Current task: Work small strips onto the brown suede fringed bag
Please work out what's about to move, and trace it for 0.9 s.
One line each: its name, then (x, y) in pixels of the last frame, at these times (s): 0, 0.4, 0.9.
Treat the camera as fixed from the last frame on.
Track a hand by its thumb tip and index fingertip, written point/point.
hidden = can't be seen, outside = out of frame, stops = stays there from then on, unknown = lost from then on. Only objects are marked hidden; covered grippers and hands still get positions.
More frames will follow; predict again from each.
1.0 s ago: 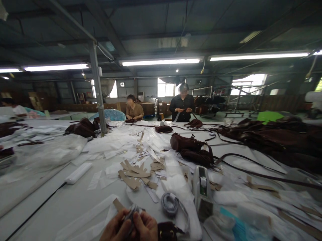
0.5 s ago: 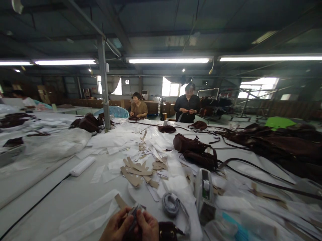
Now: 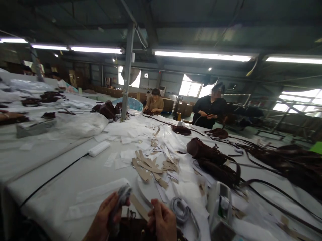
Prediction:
coiled strap wrapped in white tissue: (126, 203) (114, 197) (117, 194)
tan paper strip: (139, 208) (129, 192) (131, 191)
right hand: (153, 199)/(147, 206) (135, 199)/(134, 196) (137, 195)/(136, 193)

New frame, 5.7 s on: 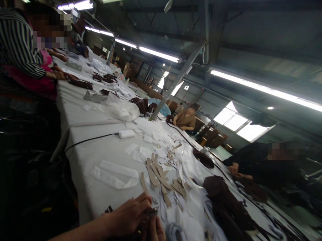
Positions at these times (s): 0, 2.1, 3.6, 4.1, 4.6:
coiled strap wrapped in white tissue: (150, 212) (145, 211) (145, 223) (144, 223) (143, 205)
tan paper strip: (153, 210) (150, 202) hidden hidden (146, 203)
left hand: (144, 216)/(149, 214) (147, 220)/(149, 218) (140, 223)/(141, 229) (139, 226)/(142, 230) (145, 208)/(146, 211)
right hand: (154, 214)/(148, 213) (153, 212)/(149, 213) (154, 215)/(150, 218) (152, 216)/(149, 222) (151, 216)/(144, 209)

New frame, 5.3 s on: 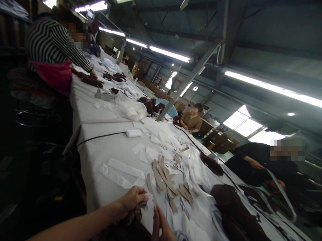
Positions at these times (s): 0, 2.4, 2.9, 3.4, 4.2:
coiled strap wrapped in white tissue: (142, 203) (136, 195) (136, 196) (136, 195) (139, 192)
tan paper strip: (148, 201) (140, 194) (140, 195) (141, 193) (143, 191)
piece of clear tape: hidden outside outside outside (144, 195)
left hand: (151, 195)/(148, 198) (140, 196)/(137, 192) (139, 193)/(135, 191) (143, 190)/(140, 191) (145, 192)/(144, 193)
right hand: (157, 213)/(154, 205) outside outside unknown

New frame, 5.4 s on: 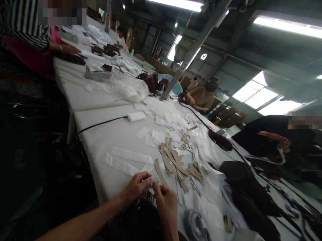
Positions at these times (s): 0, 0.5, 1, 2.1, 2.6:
coiled strap wrapped in white tissue: (150, 181) (147, 183) (144, 177) (150, 187) (146, 180)
tan paper strip: (154, 179) (151, 181) (148, 174) (153, 185) (150, 175)
left hand: (154, 180)/(154, 182) (150, 177)/(147, 180) (147, 173)/(143, 175) (149, 180)/(148, 170) (150, 173)/(148, 174)
right hand: (153, 180)/(152, 191) (152, 183)/(147, 190) (161, 185)/(155, 192) (145, 184)/(139, 191) (181, 205)/(176, 196)

